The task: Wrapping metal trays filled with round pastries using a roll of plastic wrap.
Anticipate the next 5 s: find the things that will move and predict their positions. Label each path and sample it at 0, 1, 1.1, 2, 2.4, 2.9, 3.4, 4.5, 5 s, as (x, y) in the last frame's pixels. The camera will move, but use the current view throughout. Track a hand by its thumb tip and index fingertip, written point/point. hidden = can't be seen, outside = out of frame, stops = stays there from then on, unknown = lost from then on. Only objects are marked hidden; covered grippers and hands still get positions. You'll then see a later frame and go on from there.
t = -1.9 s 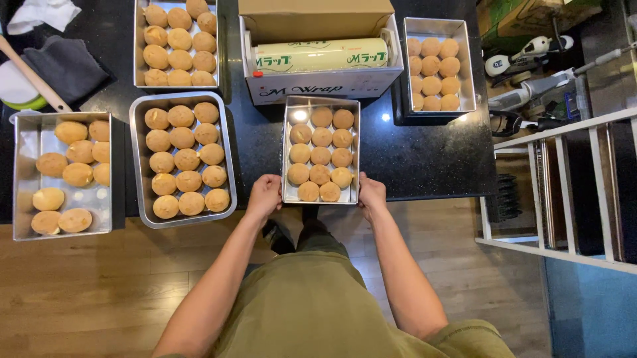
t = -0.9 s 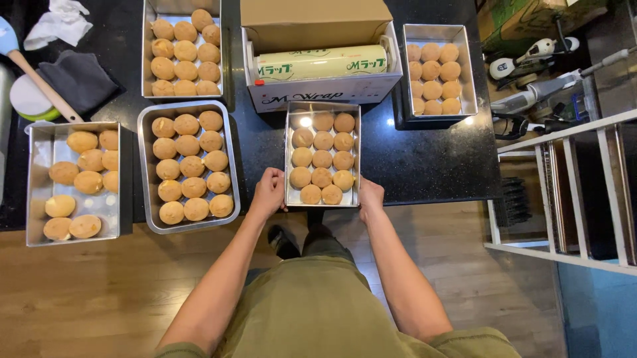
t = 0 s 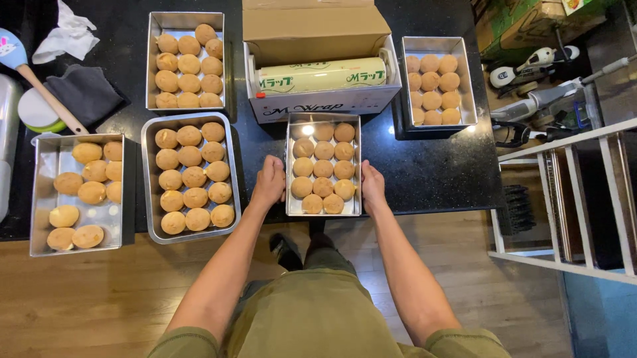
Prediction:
rectangular metal tray of 14 pastries: (323, 165) (320, 166) (319, 167) (322, 169) (318, 167) (318, 169) (320, 166) (419, 183) (448, 90)
left hand: (280, 160)/(280, 169) (279, 155)/(276, 159) (277, 154)/(275, 158) (281, 166)/(284, 160) (285, 169)/(282, 158) (286, 170)/(283, 154) (288, 152)/(285, 143) (412, 234)/(385, 191) (511, 134)/(468, 102)
right hand: (366, 161)/(356, 168) (361, 164)/(358, 170) (360, 165)/(360, 174) (361, 142)/(353, 152) (361, 141)/(350, 151) (356, 144)/(354, 148) (370, 136)/(370, 125) (460, 201)/(472, 192) (509, 63)/(518, 62)

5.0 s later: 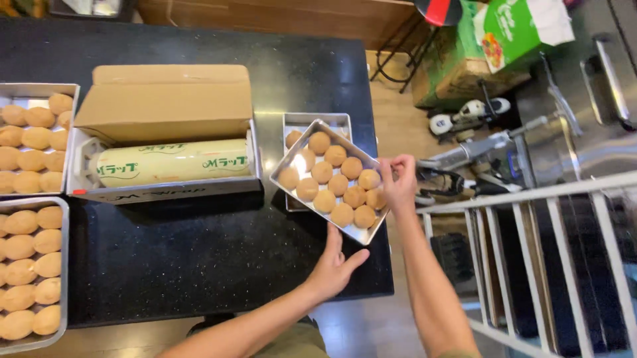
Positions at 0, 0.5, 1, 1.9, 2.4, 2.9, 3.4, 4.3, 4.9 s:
rectangular metal tray of 14 pastries: (333, 182) (325, 167) (333, 164) stops
rounded metal tray of 15 pastries: (28, 271) (28, 271) (28, 271) (76, 302) (182, 283) (178, 279) (140, 291) stops
roll of plastic wrap: (173, 163) (173, 163) (173, 163) (173, 163) (173, 163) (173, 163) (173, 163) outside (185, 168)
left hand: (367, 253)/(334, 209) (364, 229)/(340, 204) (105, 291)/(119, 297) outside (90, 244)/(60, 224) (115, 178)/(104, 176) (121, 174)/(117, 177) outside outside
right hand: (384, 162)/(395, 161) (352, 116)/(355, 119) (328, 200)/(327, 203) (136, 291)/(148, 293) (239, 278)/(242, 280) (234, 266)/(239, 270) (238, 171)/(265, 180) (233, 244)/(243, 240) (263, 346)/(264, 354)

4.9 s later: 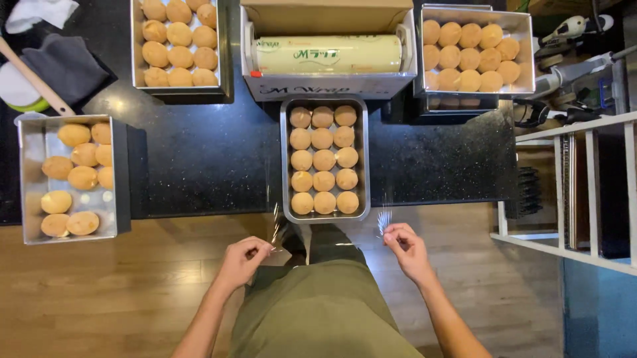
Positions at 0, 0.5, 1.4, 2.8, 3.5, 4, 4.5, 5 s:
rounded metal tray of 15 pastries: (324, 160) (324, 160) (324, 160) (324, 160) (318, 169) (316, 178) (317, 171) (316, 171)
left hand: (266, 246)/(266, 252) (269, 195)/(268, 206) (256, 132)/(255, 131) (273, 87)/(276, 93) (268, 118)/(270, 128) (271, 146)/(273, 140) (286, 145)/(272, 139) (270, 137)/(268, 142)
right hand: (388, 237)/(387, 244) (367, 206)/(368, 216) (269, 93)/(270, 87) (360, 98)/(357, 103) (356, 111)/(360, 117) (355, 134)/(353, 127) (349, 143)/(358, 137) (364, 137)/(367, 141)

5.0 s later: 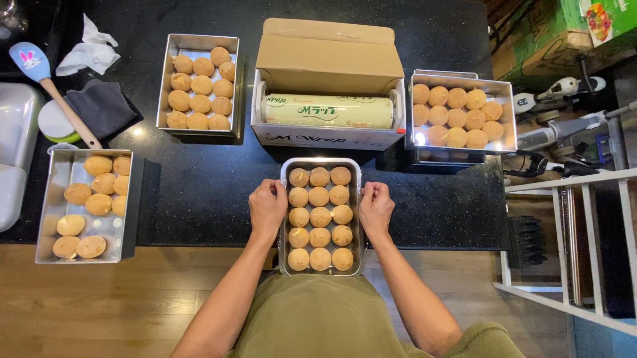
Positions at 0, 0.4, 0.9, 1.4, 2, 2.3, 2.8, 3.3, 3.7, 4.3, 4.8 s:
left hand: (280, 181)/(276, 185) (292, 175)/(282, 183) (290, 168)/(279, 181) (284, 170)/(278, 175) (280, 173)/(275, 173) (282, 189)/(282, 189) (279, 229)/(277, 232) (279, 225)/(277, 226) (278, 224)/(284, 221) (285, 179)/(285, 181) (287, 198)/(287, 204)
right hand: (366, 183)/(369, 187) (359, 192)/(364, 194) (359, 176)/(370, 180) (363, 173)/(366, 177) (365, 177)/(362, 181) (364, 190)/(360, 187) (367, 221)/(364, 226) (365, 217)/(361, 222) (366, 219)/(365, 213) (374, 233)/(373, 230) (375, 236)/(371, 245)

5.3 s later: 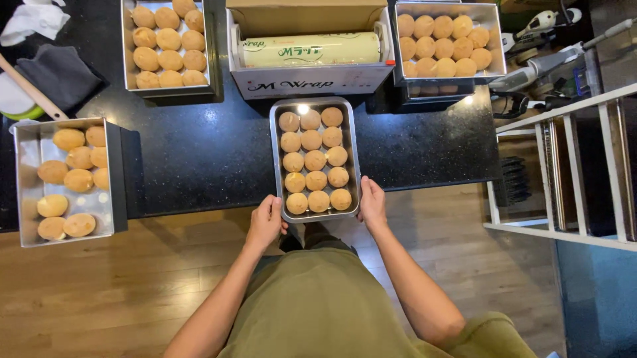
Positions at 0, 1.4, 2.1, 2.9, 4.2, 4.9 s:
rounded metal tray of 15 pastries: (316, 159) (311, 156) (397, 155) (468, 20) (483, 39) (483, 39)
rectangular metal tray of 13 pastries: (166, 44) (166, 44) (166, 44) (166, 44) (200, 155) (324, 159)
left hand: (279, 198)/(282, 211) (272, 189)/(278, 201) (345, 202)/(355, 198) (406, 96)/(404, 103) (214, 203)/(218, 204) (296, 192)/(293, 194)
right hand: (365, 177)/(358, 192) (358, 197)/(351, 208) (434, 178)/(424, 195) (499, 47)/(490, 68) (338, 104)/(349, 102) (366, 99)/(401, 77)

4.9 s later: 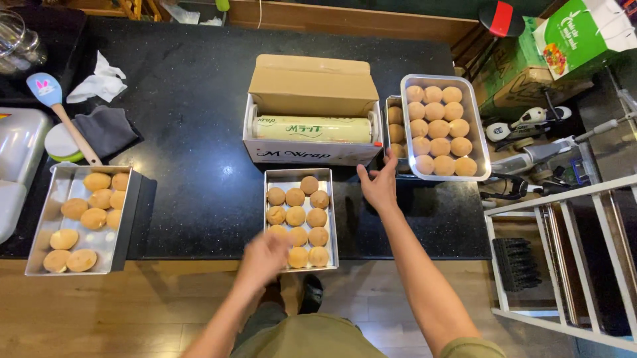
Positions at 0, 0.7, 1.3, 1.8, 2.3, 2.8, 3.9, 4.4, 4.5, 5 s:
roll of plastic wrap: (313, 129) (313, 129) (313, 129) (313, 135) (316, 117) (314, 124) (312, 127) (308, 131) stops
left hand: (289, 242)/(286, 244) (267, 138)/(259, 140) (260, 143)/(249, 148) (260, 131)/(257, 136) outside/(249, 13) (251, 303)/(251, 312) (280, 242)/(278, 253) (242, 201)/(244, 204) (251, 163)/(244, 164) (367, 152)/(369, 148)
right hand: (360, 165)/(391, 148) (364, 134)/(370, 136) (369, 138)/(374, 141) (366, 130)/(369, 137) (433, 25)/(426, 31) (386, 290)/(391, 299) (356, 246)/(357, 258) (366, 199)/(359, 201) (373, 173)/(365, 173) (365, 155)/(360, 157)

